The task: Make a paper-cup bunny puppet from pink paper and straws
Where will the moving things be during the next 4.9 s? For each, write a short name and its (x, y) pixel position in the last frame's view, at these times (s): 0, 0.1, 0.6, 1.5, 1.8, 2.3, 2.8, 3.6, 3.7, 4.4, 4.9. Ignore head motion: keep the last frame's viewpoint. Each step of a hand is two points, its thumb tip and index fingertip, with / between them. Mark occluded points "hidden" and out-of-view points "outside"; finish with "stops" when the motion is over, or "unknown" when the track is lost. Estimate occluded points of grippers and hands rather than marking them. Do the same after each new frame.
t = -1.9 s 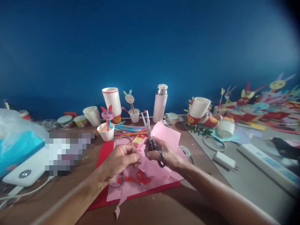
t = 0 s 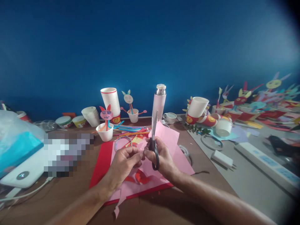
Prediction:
black-handled scissors: (153, 140) (153, 140) (143, 147) (141, 152) (140, 153) (140, 153) (140, 153) (140, 153) (140, 153) (140, 153) (148, 141)
small pink paper cutout: (143, 152) (143, 152) (137, 150) (134, 151) (134, 151) (134, 151) (134, 151) (134, 151) (134, 151) (134, 151) (137, 150)
left hand: (146, 152)/(144, 157) (145, 152)/(144, 157) (137, 148)/(137, 152) (133, 147)/(133, 148) (133, 147)/(133, 148) (133, 147)/(134, 149) (133, 147)/(134, 149) (133, 148)/(133, 149) (133, 148)/(134, 149) (133, 148)/(134, 149) (135, 149)/(134, 153)
right hand: (145, 153)/(148, 143) (144, 152)/(148, 143) (143, 158)/(143, 158) (140, 168)/(141, 162) (140, 167)/(140, 162) (141, 170)/(139, 162) (142, 169)/(139, 162) (141, 169)/(141, 163) (142, 168)/(141, 163) (141, 169)/(141, 163) (144, 153)/(145, 149)

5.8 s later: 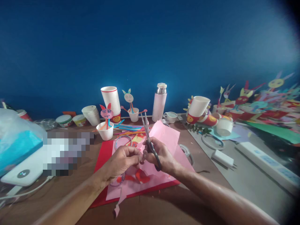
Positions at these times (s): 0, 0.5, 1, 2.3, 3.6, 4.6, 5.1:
black-handled scissors: (149, 140) (154, 139) (153, 140) (141, 152) stops
small pink paper cutout: (142, 153) (143, 153) (143, 151) (134, 149) stops
left hand: (144, 158)/(143, 162) (146, 153)/(146, 156) (142, 151)/(141, 156) (133, 143)/(132, 144) stops
right hand: (144, 158)/(145, 145) (146, 152)/(150, 142) (147, 153)/(149, 143) (137, 168)/(138, 159) stops

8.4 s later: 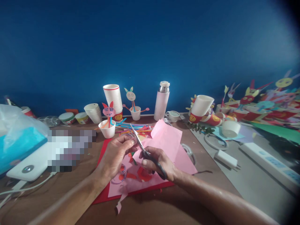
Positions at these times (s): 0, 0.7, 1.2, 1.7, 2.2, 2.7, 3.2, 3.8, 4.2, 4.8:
black-handled scissors: (142, 149) (143, 149) (145, 150) (151, 139) (152, 138) (153, 139) (146, 144) (142, 150) stops
small pink paper cutout: (136, 146) (135, 145) (136, 146) (143, 151) (144, 151) (145, 150) (139, 146) stops
left hand: (135, 142)/(134, 144) (135, 142)/(134, 142) (134, 142)/(134, 143) (144, 160)/(143, 164) (147, 159)/(146, 162) (149, 154)/(148, 157) (138, 145)/(138, 149) (134, 140)/(134, 142) (136, 143)/(135, 144) (137, 144)/(136, 145)
right hand: (141, 164)/(141, 159) (141, 165)/(142, 160) (143, 161)/(147, 161) (146, 158)/(148, 145) (148, 156)/(148, 144) (147, 153)/(150, 142) (143, 157)/(144, 150) (140, 164)/(140, 159) stops

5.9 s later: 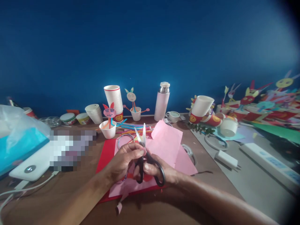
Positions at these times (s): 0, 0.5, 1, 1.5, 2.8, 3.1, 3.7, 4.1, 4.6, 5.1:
black-handled scissors: (144, 150) (139, 148) (146, 160) (147, 158) (146, 161) (147, 163) (141, 152) (138, 150) stops
left hand: (144, 151)/(145, 153) (137, 145)/(136, 148) (145, 156)/(145, 159) (146, 155)/(145, 157) (146, 159)/(145, 160) (148, 162)/(146, 162) (143, 150)/(142, 153) (141, 148)/(140, 150) stops
right hand: (146, 167)/(138, 177) (153, 140)/(148, 141) (151, 144)/(150, 144) (153, 140)/(154, 144) (155, 138)/(155, 141) (159, 132)/(158, 136) (174, 123)/(176, 130) (178, 123)/(179, 130) (179, 124)/(177, 124) (179, 123)/(177, 126)

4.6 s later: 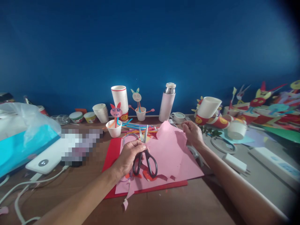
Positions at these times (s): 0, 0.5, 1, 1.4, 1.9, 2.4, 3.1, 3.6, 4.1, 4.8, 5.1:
black-handled scissors: (144, 148) (143, 147) (143, 147) (142, 146) (142, 147) (142, 146) (142, 146) (140, 142) (136, 137) stops
loose pink paper sheet: (168, 148) (168, 148) (168, 148) (168, 148) (168, 148) (168, 148) (168, 148) (168, 148) (168, 148) (168, 145) (161, 135)
left hand: (146, 146)/(146, 149) (145, 146)/(146, 149) (145, 145)/(145, 148) (145, 146)/(145, 148) (145, 146)/(146, 148) (145, 145)/(145, 147) (144, 145)/(145, 147) (142, 141)/(141, 143) (136, 135)/(136, 137) (135, 134)/(136, 136) (134, 133)/(136, 135)
right hand: (185, 125)/(182, 125) (185, 124)/(183, 127) (182, 126)/(182, 127) (185, 122)/(187, 132) (184, 125)/(183, 129) (186, 124)/(185, 122) (189, 120)/(185, 125) (174, 127)/(171, 127) (163, 142)/(158, 141) (180, 132)/(181, 133) (182, 126)/(184, 126)

